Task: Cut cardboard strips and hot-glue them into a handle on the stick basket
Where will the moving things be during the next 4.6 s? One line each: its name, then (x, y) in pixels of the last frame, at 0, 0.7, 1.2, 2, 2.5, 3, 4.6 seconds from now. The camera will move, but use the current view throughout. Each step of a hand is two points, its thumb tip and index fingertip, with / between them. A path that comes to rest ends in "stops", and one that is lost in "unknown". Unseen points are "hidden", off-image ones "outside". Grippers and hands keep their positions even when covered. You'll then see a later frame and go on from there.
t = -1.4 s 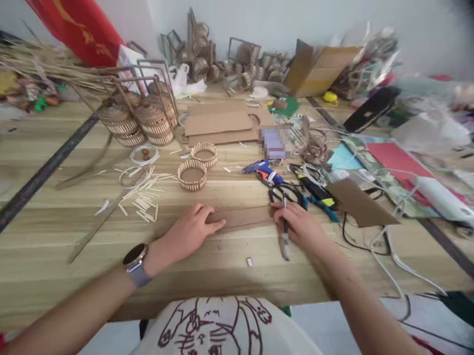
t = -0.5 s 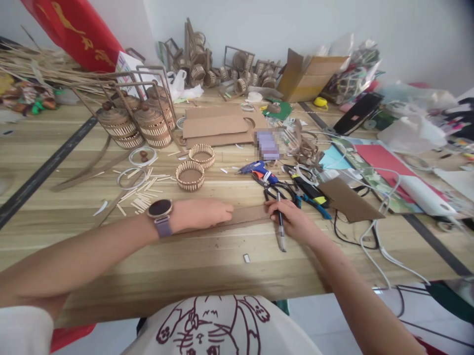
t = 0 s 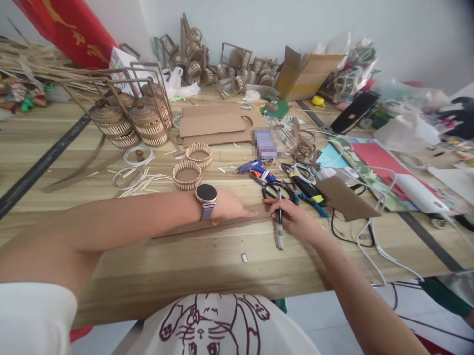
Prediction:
black and clear pen: (280, 220) (275, 221) (276, 220) (324, 215) (265, 235) (253, 234) (291, 225)
right hand: (276, 214)/(272, 216) (270, 215)/(267, 219) (270, 214)/(266, 219) (300, 201)/(289, 193) (236, 229)/(236, 231) (227, 230)/(226, 233) (264, 220)/(264, 223)

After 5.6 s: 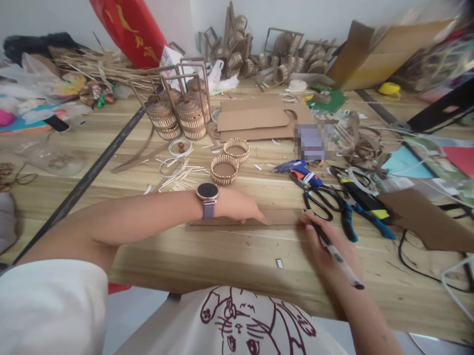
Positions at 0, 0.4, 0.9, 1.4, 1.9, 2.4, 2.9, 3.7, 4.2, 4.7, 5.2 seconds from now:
black and clear pen: (332, 250) (328, 248) (319, 250) (319, 250) (299, 237) (270, 223) (265, 228) (251, 232) (341, 247) (300, 219) (287, 229)
wide cardboard strip with white and green printed side: (259, 216) (255, 216) (253, 216) (254, 216) (255, 216) (251, 216) (252, 216) (252, 218) (250, 217) (248, 202) (232, 205)
left hand: (244, 215)/(269, 225) (224, 217)/(248, 218) (221, 224)/(248, 219) (223, 222)/(249, 219) (222, 224)/(249, 220) (218, 225)/(245, 219) (213, 226)/(239, 218) (216, 223)/(229, 224) (212, 226)/(239, 219) (213, 203)/(224, 185) (197, 230)/(196, 231)
right hand: (306, 226)/(302, 215) (305, 226)/(301, 214) (302, 228)/(298, 215) (302, 230)/(297, 215) (261, 225)/(252, 224) (242, 225)/(241, 227) (238, 226)/(236, 228) (227, 228)/(224, 228) (302, 219)/(296, 215) (281, 214)/(280, 207) (272, 222)/(271, 218)

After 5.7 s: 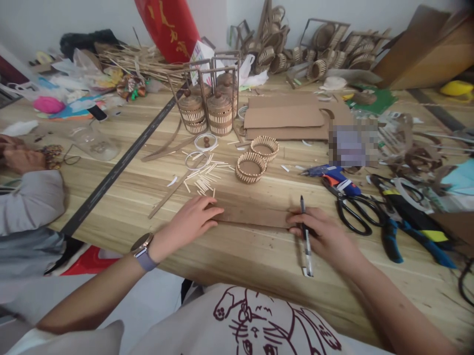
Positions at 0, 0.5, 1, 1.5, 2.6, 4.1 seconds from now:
black and clear pen: (306, 237) (306, 236) (305, 237) (305, 237) (305, 237) (276, 236)
left hand: (215, 221)/(222, 211) (215, 217)/(221, 210) (214, 217)/(222, 212) (214, 216)/(222, 211) (214, 212)/(227, 216) (228, 212)/(243, 222)
right hand: (293, 227)/(289, 226) (293, 226)/(288, 225) (293, 227)/(288, 226) (293, 228)/(288, 224) (292, 228)/(287, 226) (247, 227)/(245, 228)

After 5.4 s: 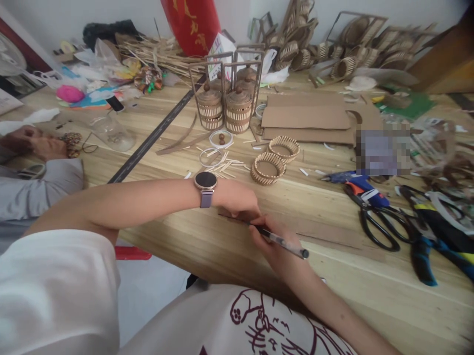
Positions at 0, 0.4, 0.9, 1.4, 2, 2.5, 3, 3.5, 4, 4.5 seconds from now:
black and clear pen: (276, 239) (393, 264) (262, 237) (268, 238) (336, 247) (409, 252) (342, 213) (303, 191) (304, 187) (304, 187)
wide cardboard strip with white and green printed side: (278, 215) (279, 219) (276, 215) (280, 215) (279, 217) (322, 173) (322, 164) (322, 156) (327, 169) (327, 169)
left hand: (235, 212)/(252, 225) (234, 209)/(265, 223) (239, 209)/(251, 218) (234, 211)/(253, 222) (235, 206)/(265, 217) (221, 212)/(222, 213) (241, 269)/(240, 267) (272, 263)/(265, 264) (346, 326)/(317, 330) (350, 318)/(324, 325)
right hand: (254, 228)/(251, 230) (330, 241)/(332, 249) (244, 229)/(241, 228) (250, 229)/(248, 230) (320, 236)/(311, 227) (372, 208)/(361, 205) unknown

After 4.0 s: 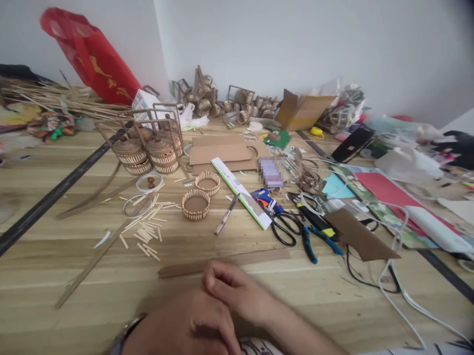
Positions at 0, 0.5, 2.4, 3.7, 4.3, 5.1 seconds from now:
long narrow brown cardboard strip: (228, 260) (228, 260) (229, 260) (223, 271) (215, 273) (229, 266)
yellow and black utility knife: (315, 219) (315, 219) (365, 273) (273, 273) (258, 266) (326, 274)
pile of short pale sticks: (145, 229) (145, 229) (145, 229) (145, 229) (143, 214) (143, 221)
left hand: outside (235, 346)/outside (212, 273)/(220, 257) (207, 276)/(210, 271) (158, 221)/(157, 221) (193, 262)/(196, 266)
right hand: (208, 279)/(214, 293) (222, 274)/(228, 287) (347, 261)/(346, 265) (259, 261)/(259, 267) (259, 274)/(249, 259) (331, 279)/(324, 277)

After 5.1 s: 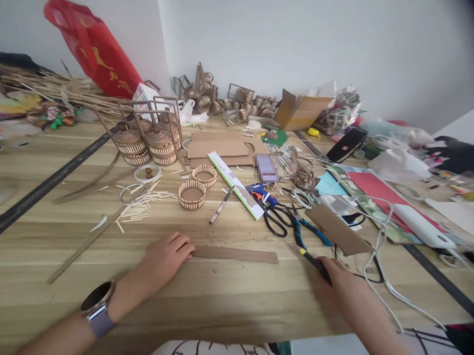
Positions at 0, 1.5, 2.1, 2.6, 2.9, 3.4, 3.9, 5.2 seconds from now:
long narrow brown cardboard strip: (222, 253) (213, 253) (209, 251) stops
yellow and black utility knife: (315, 263) (249, 220) (247, 221) (251, 227) (259, 258) (257, 270) (235, 248) (225, 253)
left hand: (187, 249)/(190, 253) (219, 266)/(220, 235) (218, 259)/(219, 233) (207, 239)/(209, 218) (202, 239)/(205, 218) (213, 229)/(220, 211) (211, 231)/(223, 213) (218, 232)/(224, 215)
right hand: (319, 268)/(312, 267) (245, 213)/(240, 211) (244, 216)/(239, 214) (248, 219)/(242, 211) (248, 249)/(246, 246) (243, 264)/(243, 262) (232, 253)/(236, 252) (241, 251)/(232, 253)

